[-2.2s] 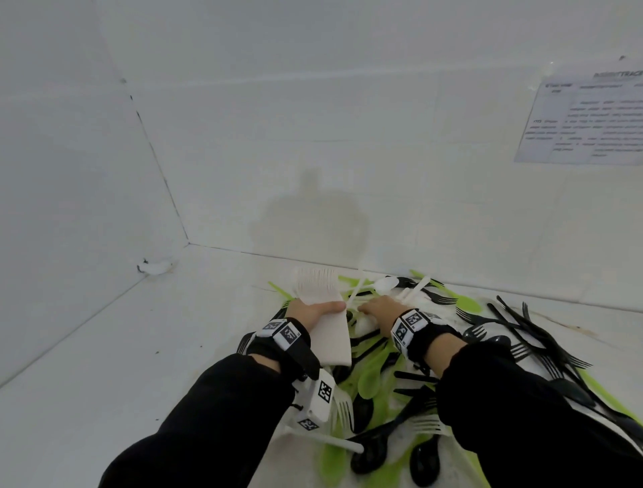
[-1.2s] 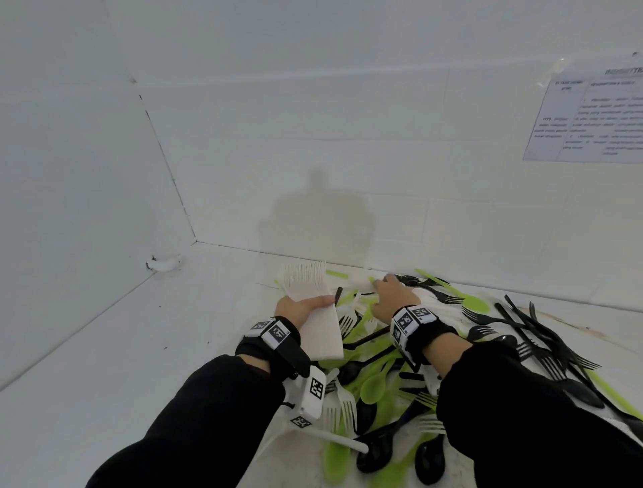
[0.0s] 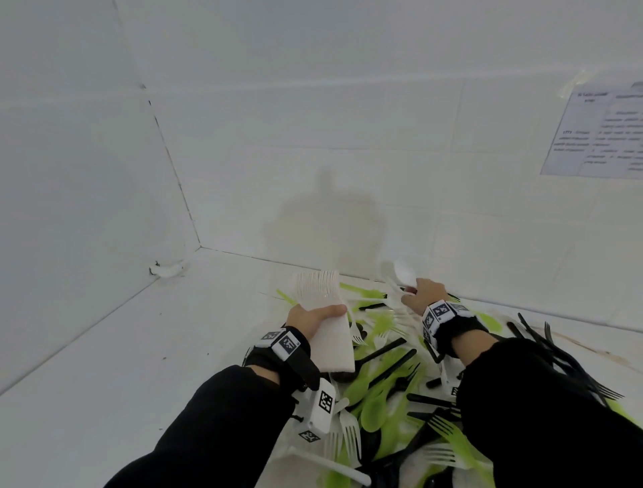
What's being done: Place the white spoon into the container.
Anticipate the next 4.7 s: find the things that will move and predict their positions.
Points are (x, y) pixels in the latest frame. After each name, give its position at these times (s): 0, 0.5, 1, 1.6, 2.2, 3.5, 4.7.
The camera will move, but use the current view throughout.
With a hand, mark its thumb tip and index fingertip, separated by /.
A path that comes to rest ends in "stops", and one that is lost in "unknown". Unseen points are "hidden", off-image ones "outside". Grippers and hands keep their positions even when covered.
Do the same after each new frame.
stack of white plastic spoons: (328, 322) (336, 320) (358, 325) (369, 327) (376, 330) (465, 397) (482, 401)
white plastic spoon: (409, 283) (416, 281) (440, 290) (409, 312) (426, 318) (508, 380) (527, 388)
left hand: (352, 309)/(336, 307) (360, 308)/(343, 306) (385, 313)/(367, 311) (394, 316)/(377, 311) (401, 314)/(379, 311) (514, 389)/(469, 360) (514, 396)/(481, 370)
right hand: (406, 297)/(414, 293) (410, 291)/(415, 291) (434, 278)/(437, 282) (402, 322)/(418, 301) (410, 314)/(415, 303) (484, 360)/(489, 355) (497, 376)/(504, 371)

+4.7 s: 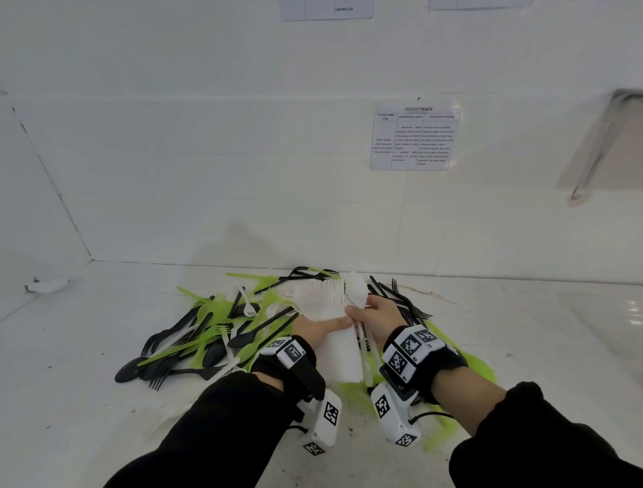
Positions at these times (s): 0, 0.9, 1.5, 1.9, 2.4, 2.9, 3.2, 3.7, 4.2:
stack of white plastic spoons: (334, 330) (339, 330) (343, 333) (349, 336) (383, 326) (496, 358) (573, 362) outside outside
white plastic spoon: (360, 314) (367, 308) (372, 310) hidden hidden hidden hidden hidden hidden
left hand: (351, 320)/(334, 310) (365, 314)/(339, 311) (369, 323)/(350, 316) (367, 323)/(349, 316) (387, 315)/(379, 322) (479, 346)/(483, 344) (550, 358)/(555, 352) outside/(631, 355) outside
right hand: (343, 311)/(345, 305) (354, 299)/(354, 310) (360, 306)/(362, 314) (365, 312)/(366, 311) (372, 342)/(385, 321) (476, 367)/(492, 333) (554, 375)/(561, 349) outside outside

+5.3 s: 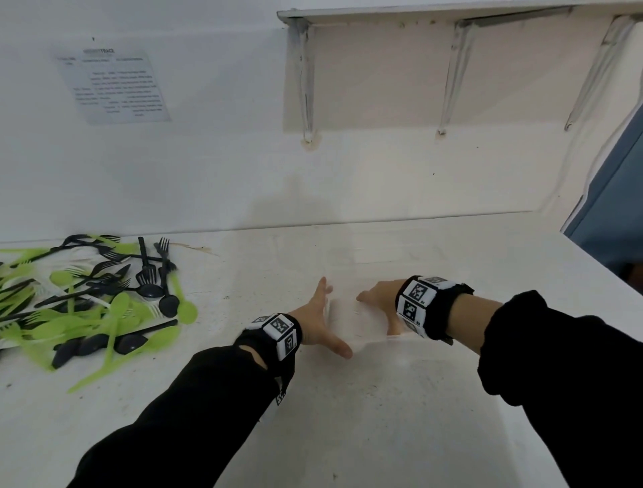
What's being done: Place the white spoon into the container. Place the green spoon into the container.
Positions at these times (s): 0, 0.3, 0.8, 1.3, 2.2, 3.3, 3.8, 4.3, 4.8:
left hand: (351, 351)/(320, 277) (350, 352)/(323, 279) (350, 353)/(323, 280) (350, 353)/(322, 280) (349, 353)/(322, 279) (182, 295)/(189, 281) (2, 313)/(19, 306) (11, 262)/(26, 259) (62, 250)/(71, 254)
right hand: (381, 324)/(356, 292) (380, 321)/(362, 293) (372, 308)/(366, 295) (358, 328)/(350, 295) (372, 328)/(362, 305) (222, 255)/(225, 258) (58, 280)/(54, 291) (74, 255)/(76, 249) (83, 260)/(90, 262)

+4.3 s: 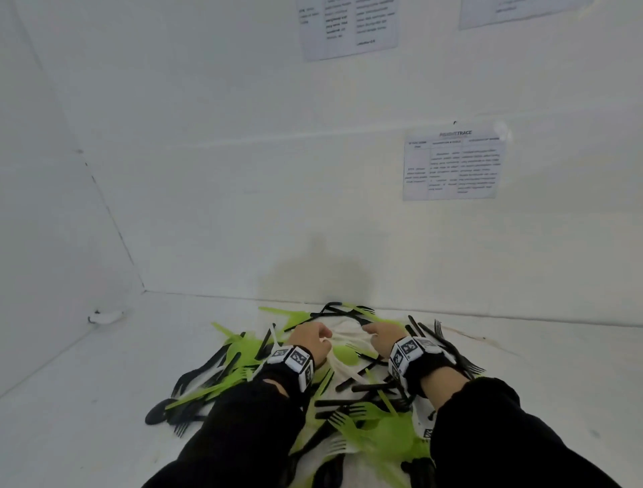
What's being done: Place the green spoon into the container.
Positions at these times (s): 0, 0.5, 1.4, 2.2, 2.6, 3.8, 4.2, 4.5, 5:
white plastic spoon: hidden hidden hidden (331, 293) (314, 288) (331, 313) (309, 349) (264, 350) (204, 345)
white plastic spoon: hidden hidden hidden hidden hidden (350, 319) (310, 349) (268, 351) hidden
left hand: (325, 337)/(329, 333) (336, 321)/(334, 324) (328, 327)/(337, 320) (327, 295)/(320, 305) (309, 301)/(310, 306) (338, 310)/(344, 316) (313, 340)/(326, 343) (264, 336)/(266, 335) (216, 328)/(219, 335)
right hand: (375, 336)/(363, 325) (362, 337)/(357, 337) (373, 293)/(370, 292) (395, 317)/(404, 325) (358, 336)/(357, 335) (335, 299)/(348, 312) (302, 330)/(313, 333) (261, 333)/(265, 333) (261, 408)/(255, 398)

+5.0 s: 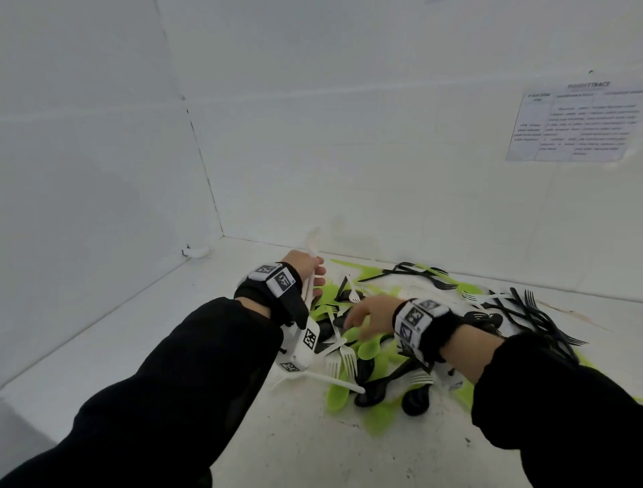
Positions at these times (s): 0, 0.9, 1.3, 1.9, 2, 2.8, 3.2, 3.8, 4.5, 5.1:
white plastic spoon: (310, 274) (358, 279) (386, 288) (417, 296) (415, 297) (357, 304) (324, 320) (435, 378) (294, 328) (311, 318)
left hand: (320, 261)/(325, 265) (369, 269)/(374, 273) (396, 284)/(399, 286) (425, 298)/(431, 301) (424, 297)/(428, 301) (367, 304)/(373, 308) (326, 322)/(335, 327) (447, 385)/(459, 389) (304, 335)/(307, 344) (315, 314)/(318, 320)
right hand: (356, 335)/(348, 327) (480, 320)/(457, 328) (528, 365)/(496, 351) (467, 403)/(435, 376) (471, 395)/(437, 372) (510, 388)/(482, 368) (458, 384)/(442, 374) (440, 371)/(440, 380) (329, 381)/(323, 381) (333, 312)/(337, 314)

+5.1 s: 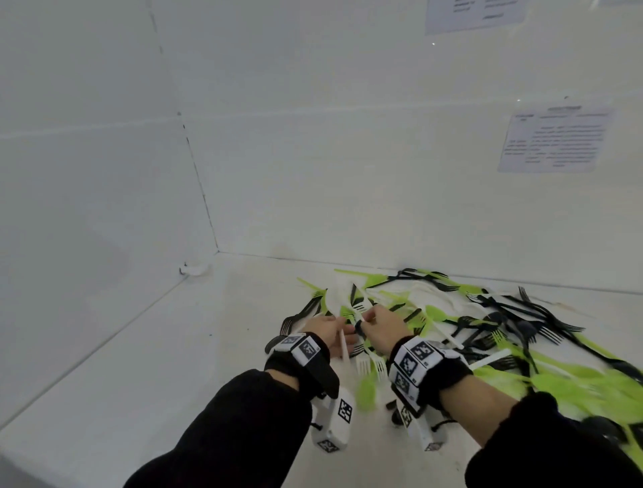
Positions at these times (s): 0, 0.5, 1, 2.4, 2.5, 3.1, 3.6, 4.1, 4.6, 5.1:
white plastic spoon: (340, 327) (328, 320) (309, 297) (358, 321) (381, 324) (612, 379) outside outside outside outside
white plastic fork: (366, 314) (341, 306) hidden hidden hidden hidden hidden hidden hidden hidden
left hand: (343, 323)/(348, 328) (332, 315)/(334, 314) (313, 294)/(315, 293) (364, 317)/(359, 314) (387, 320)/(384, 320) (620, 370)/(604, 371) outside outside outside outside
right hand: (362, 319)/(365, 321) (343, 308)/(342, 318) (361, 313)/(353, 301) (421, 352)/(401, 350) (413, 338)/(405, 336) (628, 383)/(617, 385) outside outside outside outside

